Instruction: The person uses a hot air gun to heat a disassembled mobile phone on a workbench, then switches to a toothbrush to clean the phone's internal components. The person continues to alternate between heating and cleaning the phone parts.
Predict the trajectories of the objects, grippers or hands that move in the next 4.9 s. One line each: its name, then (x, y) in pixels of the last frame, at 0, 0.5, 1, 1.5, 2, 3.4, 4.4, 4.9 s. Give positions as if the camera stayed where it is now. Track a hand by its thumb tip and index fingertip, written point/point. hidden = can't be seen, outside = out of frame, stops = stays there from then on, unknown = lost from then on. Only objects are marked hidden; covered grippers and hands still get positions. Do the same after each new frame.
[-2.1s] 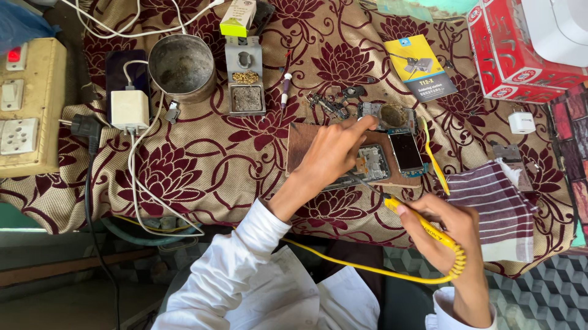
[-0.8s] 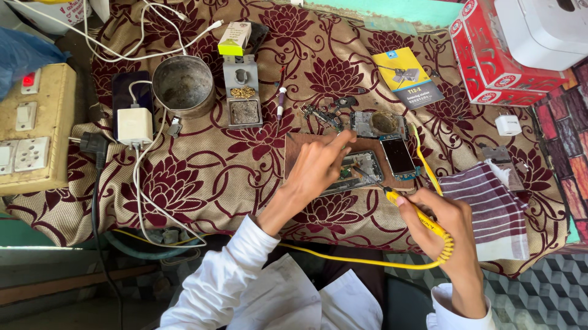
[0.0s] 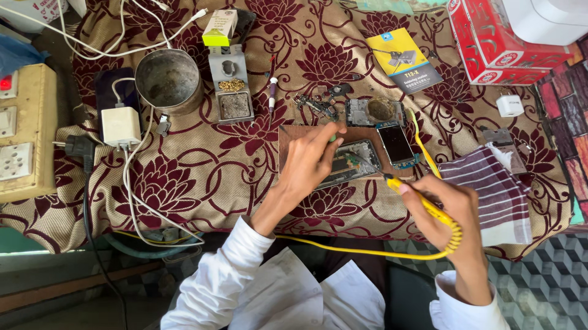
yellow soldering iron: (419, 199) (418, 200) (418, 201) (409, 203) (413, 204) (405, 208) stops
left hand: (338, 141)/(340, 129) (345, 132)/(348, 118) (336, 140)/(340, 126) (342, 143)/(342, 132) (333, 143)/(335, 131) (336, 144)/(339, 129) stops
right hand: (404, 189)/(407, 190) (404, 191)/(411, 196) (404, 191)/(411, 196) (397, 195)/(403, 199) (398, 194)/(407, 199) (391, 197)/(398, 201) stops

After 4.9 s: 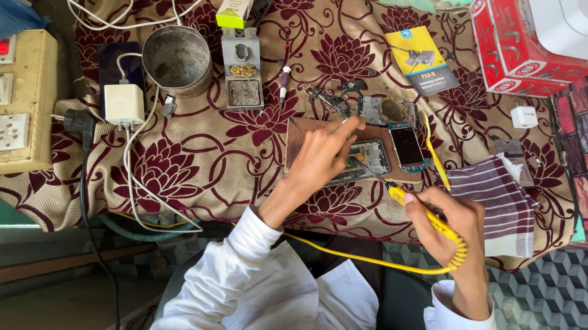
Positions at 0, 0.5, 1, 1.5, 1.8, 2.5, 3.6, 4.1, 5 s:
yellow soldering iron: (420, 209) (419, 209) (417, 210) (423, 207) (426, 198) (435, 192) (426, 195) stops
right hand: (410, 198)/(415, 204) (409, 198)/(414, 204) (407, 198)/(413, 206) (410, 198)/(415, 195) (413, 202)/(420, 186) (428, 187)/(428, 183) (418, 188)/(418, 190) (418, 185)/(418, 185) (413, 189)/(416, 187)

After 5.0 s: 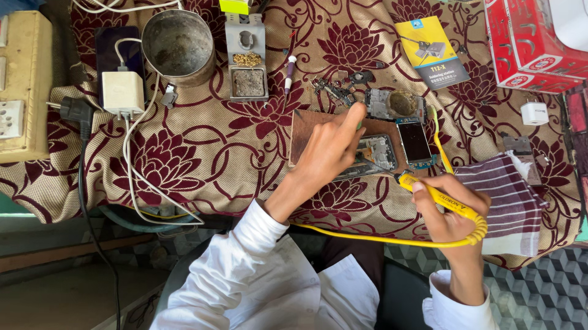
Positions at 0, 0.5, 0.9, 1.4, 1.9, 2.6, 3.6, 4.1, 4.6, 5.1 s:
yellow soldering iron: (430, 192) (426, 202) (434, 179) (443, 175) (479, 150) (441, 127) (435, 137) (445, 193) (431, 191) (431, 192)
right hand: (418, 187)/(422, 185) (412, 192)/(417, 193) (421, 169)/(424, 183) (434, 169)/(432, 168) (471, 142)/(465, 148) (434, 119)/(437, 123) (428, 129)/(429, 132) (440, 189)/(434, 188) (422, 185)/(418, 184) (421, 186)/(419, 185)

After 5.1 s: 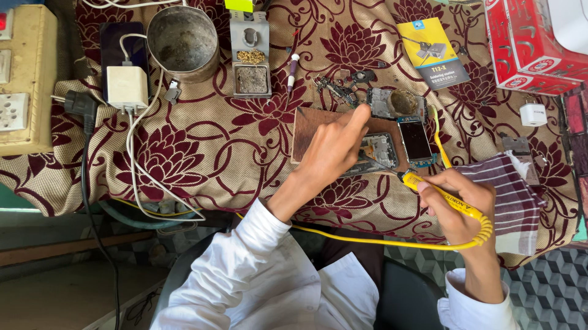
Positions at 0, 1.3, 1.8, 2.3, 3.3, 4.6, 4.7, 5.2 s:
yellow soldering iron: (434, 191) (434, 194) (433, 194) (431, 196) (427, 199) (420, 199) (415, 200) (408, 208)
left hand: (364, 131)/(362, 118) (364, 130)/(363, 118) (364, 129)/(362, 118) (363, 130)/(363, 118) (353, 131)/(351, 121) stops
right hand: (424, 184)/(422, 184) (424, 187)/(422, 188) (424, 187)/(421, 190) (421, 189)/(418, 194) (418, 190)/(416, 191) (412, 190)/(410, 196) (408, 190)/(406, 195) (402, 198)/(400, 203)

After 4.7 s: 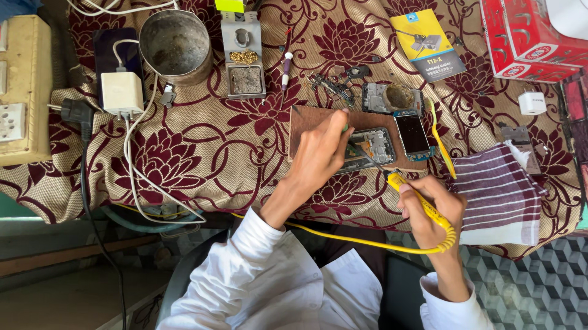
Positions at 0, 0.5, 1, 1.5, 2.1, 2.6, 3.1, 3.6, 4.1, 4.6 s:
yellow soldering iron: (414, 196) (407, 204) (400, 215) (428, 166) (427, 160) (427, 162) (421, 168) (429, 171) (422, 159) (434, 161)
right hand: (406, 187)/(405, 191) (400, 194)/(399, 200) (393, 206)/(396, 207) (418, 159)/(415, 168) (416, 150)/(421, 164) (411, 157)/(419, 165) (404, 168)/(416, 171) (419, 187)/(418, 173) (405, 150)/(425, 163) (419, 158)/(422, 157)

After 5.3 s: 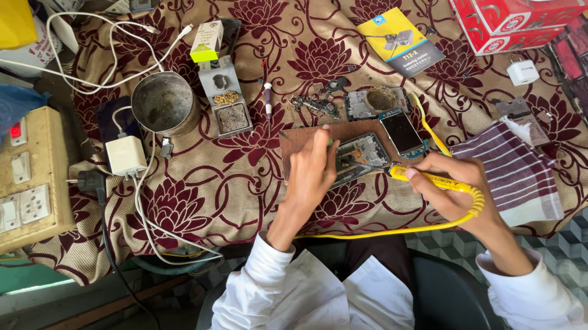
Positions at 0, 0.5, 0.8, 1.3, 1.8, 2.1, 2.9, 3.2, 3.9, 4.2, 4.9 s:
yellow soldering iron: (422, 177) (421, 179) (418, 177) (421, 176) (422, 180) (420, 178) (407, 167) (409, 155) (453, 173) (427, 136) (252, 90)
small green-handled screwdriver: (330, 141) (331, 143) (327, 142) (322, 142) (323, 142) (325, 142) (326, 143) (327, 143) (321, 144) (321, 151) (323, 157)
left hand: (334, 141)/(328, 137) (335, 142)/(328, 136) (331, 138)/(324, 140) (327, 143)/(320, 134) (328, 144)/(320, 135) (329, 143)/(323, 135) (330, 145)/(323, 137) (332, 144)/(323, 137) (328, 145)/(318, 139) (326, 152)/(315, 156) (332, 160)/(319, 153)
right hand: (413, 175)/(414, 178) (411, 178)/(414, 182) (408, 175)/(411, 179) (409, 173)/(412, 177) (409, 177)/(413, 181) (408, 176)/(411, 180) (395, 165)/(405, 170) (395, 146)/(409, 161) (446, 168)/(443, 167) (415, 126)/(417, 126) (243, 93)/(248, 90)

